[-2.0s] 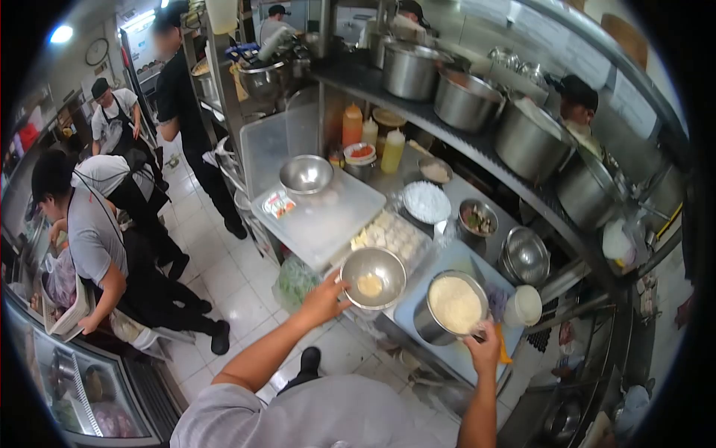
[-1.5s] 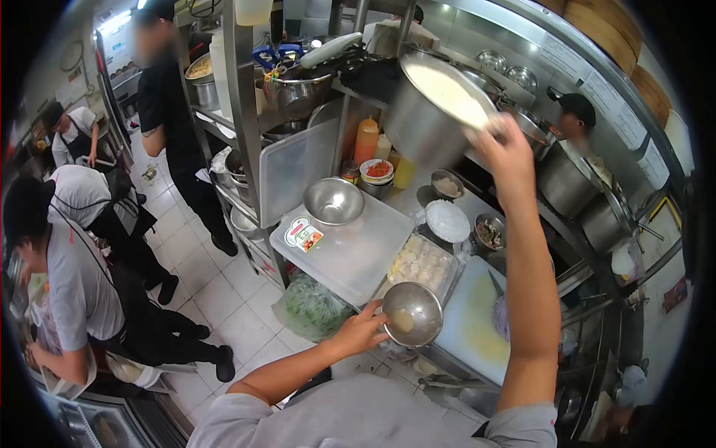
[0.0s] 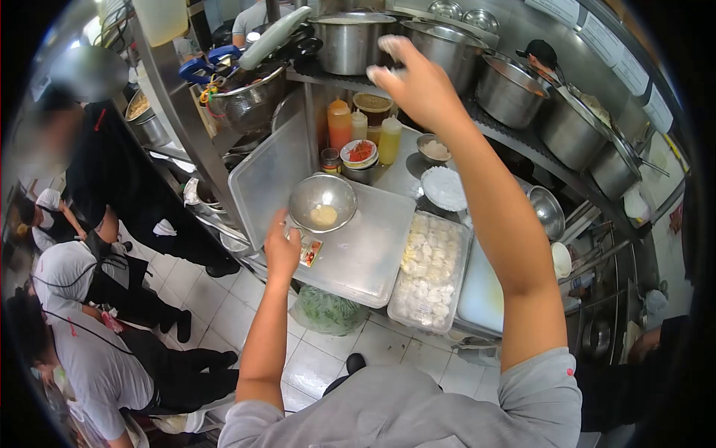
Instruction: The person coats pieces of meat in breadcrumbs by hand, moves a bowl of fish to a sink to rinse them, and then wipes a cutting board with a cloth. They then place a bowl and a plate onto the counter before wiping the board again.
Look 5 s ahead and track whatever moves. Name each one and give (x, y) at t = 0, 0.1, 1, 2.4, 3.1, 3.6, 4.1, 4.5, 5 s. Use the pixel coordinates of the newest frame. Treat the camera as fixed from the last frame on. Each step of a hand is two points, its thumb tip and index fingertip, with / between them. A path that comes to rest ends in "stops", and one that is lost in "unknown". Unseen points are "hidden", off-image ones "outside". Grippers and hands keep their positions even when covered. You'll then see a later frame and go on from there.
steel mixing bowl: (323, 203) (323, 203) (458, 207) (541, 293) (534, 368) (534, 339) (538, 369) (551, 436) outside
steel mixing bowl: (324, 205) (324, 205) (324, 205) (324, 205) (507, 231) (362, 134) (384, 152) hidden hidden
left hand: (297, 225)/(284, 210) (293, 217)/(280, 209) (427, 194)/(430, 182) (500, 253)/(492, 245) (492, 217)/(489, 219) (357, 146)/(357, 146) (379, 166)/(380, 165) (577, 387)/(569, 388) (577, 445)/(572, 444)
right hand: (374, 72)/(386, 48) (421, 140)/(422, 113) (492, 378)/(496, 371) (547, 313)/(547, 310) (532, 386)/(531, 386) (536, 359)/(536, 358) (536, 392)/(536, 391) outside outside

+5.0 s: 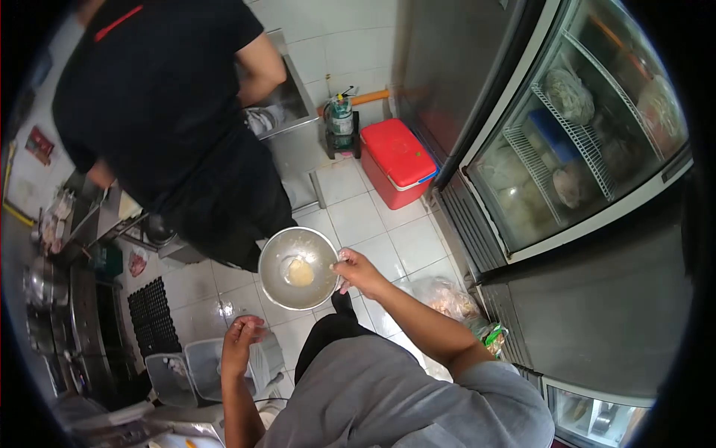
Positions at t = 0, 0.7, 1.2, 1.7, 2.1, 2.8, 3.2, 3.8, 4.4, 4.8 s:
steel mixing bowl: (299, 268) (392, 126) (333, 50) (302, 61) (286, 63) (243, 80) (233, 87) (201, 99) (191, 104) (190, 101)
metal faucet handle: hidden hidden (195, 69) (184, 86) (178, 95) (177, 102) (172, 110) stops
left hand: (251, 322)/(258, 321) (329, 87)/(327, 90) (232, 83)/(228, 89) (190, 95)/(181, 96) (184, 101)/(174, 102) (186, 105)/(178, 109) (205, 87)/(199, 92) (193, 103)/(191, 111) (183, 107)/(183, 114) (183, 95)/(180, 104)
right hand: (332, 266)/(335, 264) (407, 135)/(408, 136) (350, 51)/(350, 53) (316, 51)/(315, 54) (300, 54)/(300, 57) (255, 75)/(257, 79) (243, 81)/(245, 85) (213, 91)/(213, 90) (203, 101)/(201, 106) (191, 103)/(190, 107)

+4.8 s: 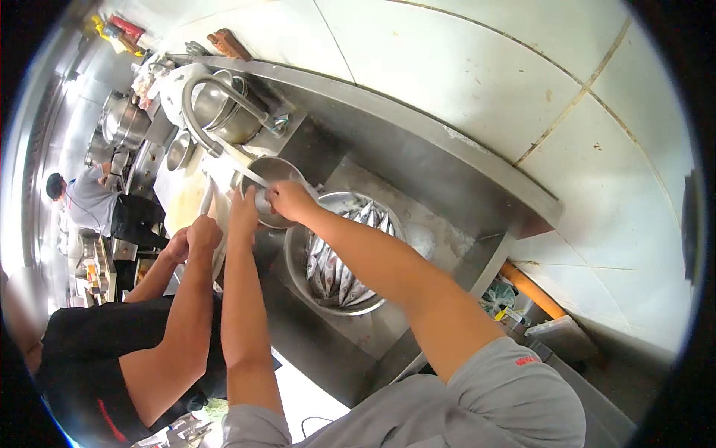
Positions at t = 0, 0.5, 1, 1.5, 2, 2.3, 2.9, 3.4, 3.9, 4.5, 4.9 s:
steel mixing bowl: (272, 190) (269, 192) (282, 200) (276, 197) (286, 183) (305, 207) (402, 265) (404, 280) (409, 249) (310, 398) outside
left hand: (251, 187)/(251, 186) (242, 199)/(255, 197) (253, 196)/(242, 191) (252, 187)/(254, 188) (256, 170)/(267, 169) (282, 181)/(290, 181) (281, 115)/(276, 112) (287, 100)/(288, 98) (332, 269)/(335, 258) (309, 415)/(308, 398) outside
right hand: (269, 200)/(268, 201) (247, 178)/(248, 177) (272, 196)/(274, 193) (277, 233)/(275, 222) (271, 207)/(270, 186) (298, 201)/(297, 198) (406, 259)/(401, 250) (406, 282)/(400, 274) (434, 254)/(427, 241) (327, 431)/(318, 423) outside

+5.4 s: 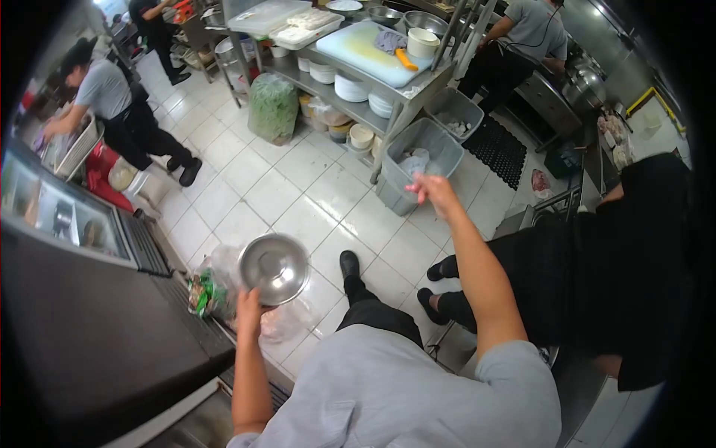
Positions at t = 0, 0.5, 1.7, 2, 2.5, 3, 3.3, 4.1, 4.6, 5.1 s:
steel mixing bowl: (273, 269) (219, 204) (239, 35) (249, 21) outside outside outside outside stops
small steel bowl: (386, 17) (386, 17) (383, 11) (384, 4) outside outside outside hidden hidden hidden
purple cloth: (389, 41) (389, 41) (389, 41) (389, 41) (389, 41) (389, 41) (389, 41) (389, 41) (388, 34) (359, 31)
left hand: (257, 290)/(258, 281) (211, 217)/(211, 214) (229, 32)/(231, 34) (237, 19)/(238, 20) outside outside outside outside outside/(255, 1) (244, 16)/(249, 20)
right hand: (419, 172)/(413, 188) (375, 47)/(379, 59) (381, 19)/(388, 17) (378, 10)/(384, 11) outside outside outside (326, 21)/(328, 24) (384, 33)/(392, 27) (348, 36)/(346, 31)

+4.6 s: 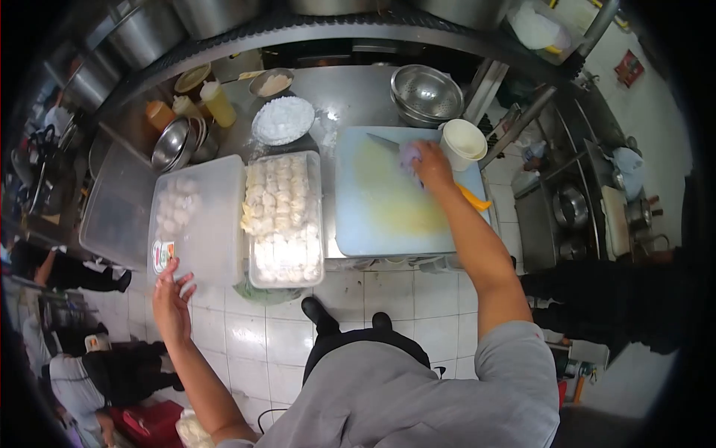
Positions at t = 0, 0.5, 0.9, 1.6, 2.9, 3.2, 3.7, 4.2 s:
purple cloth: (414, 157) (376, 181) (394, 222) (436, 203) stops
white ceramic bowl: hidden hidden hidden hidden hidden hidden (404, 310) (372, 190)
left hand: (165, 274)/(172, 263) (239, 359)/(244, 346) (301, 355)/(301, 345) (330, 363)/(329, 357) (357, 226)/(352, 220) (353, 222)/(349, 216) (339, 233)/(341, 227) (325, 353)/(320, 337)
right hand: (413, 164)/(415, 143) (369, 201)/(359, 195) (406, 217)/(397, 203) (436, 230)/(429, 213) (442, 236)/(447, 228) (428, 256)/(426, 248) (443, 328)/(433, 326) (386, 240)/(388, 233)

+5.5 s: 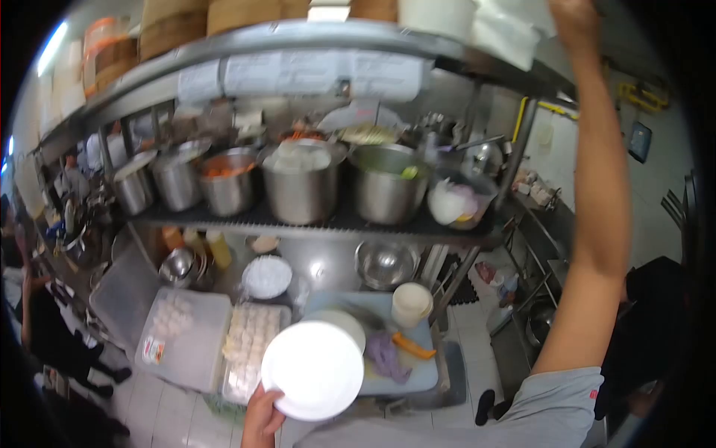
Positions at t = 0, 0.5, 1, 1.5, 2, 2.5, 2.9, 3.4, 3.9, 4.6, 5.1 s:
white ceramic bowl: (339, 330) (339, 330) (341, 350) (348, 351) (354, 275) (321, 271) (317, 268) (317, 256) (307, 260) stops
small white plate: (312, 371) (292, 352) (296, 323) (322, 264) (313, 281) (313, 275) stops
white paper napkin: (509, 28) (286, 339) (296, 318) (323, 264) hidden hidden hidden hidden hidden hidden hidden
left hand: (282, 394)/(279, 369) (264, 365)/(271, 351) (269, 337)/(274, 325) (311, 270)/(310, 266) (308, 276)/(308, 277) (268, 339)/(276, 338) (230, 385)/(237, 383) (230, 392)/(238, 388) (223, 394)/(232, 391) (227, 423)/(224, 411) (242, 434)/(239, 423)
right hand: outside (299, 378)/(298, 368) (357, 342)/(366, 340) (379, 353)/(375, 352) (374, 265)/(373, 268) (329, 255)/(328, 261) (333, 264)/(331, 273) (333, 260)/(335, 271) (318, 309)/(314, 313) (251, 405)/(251, 405) (251, 420)/(250, 413)

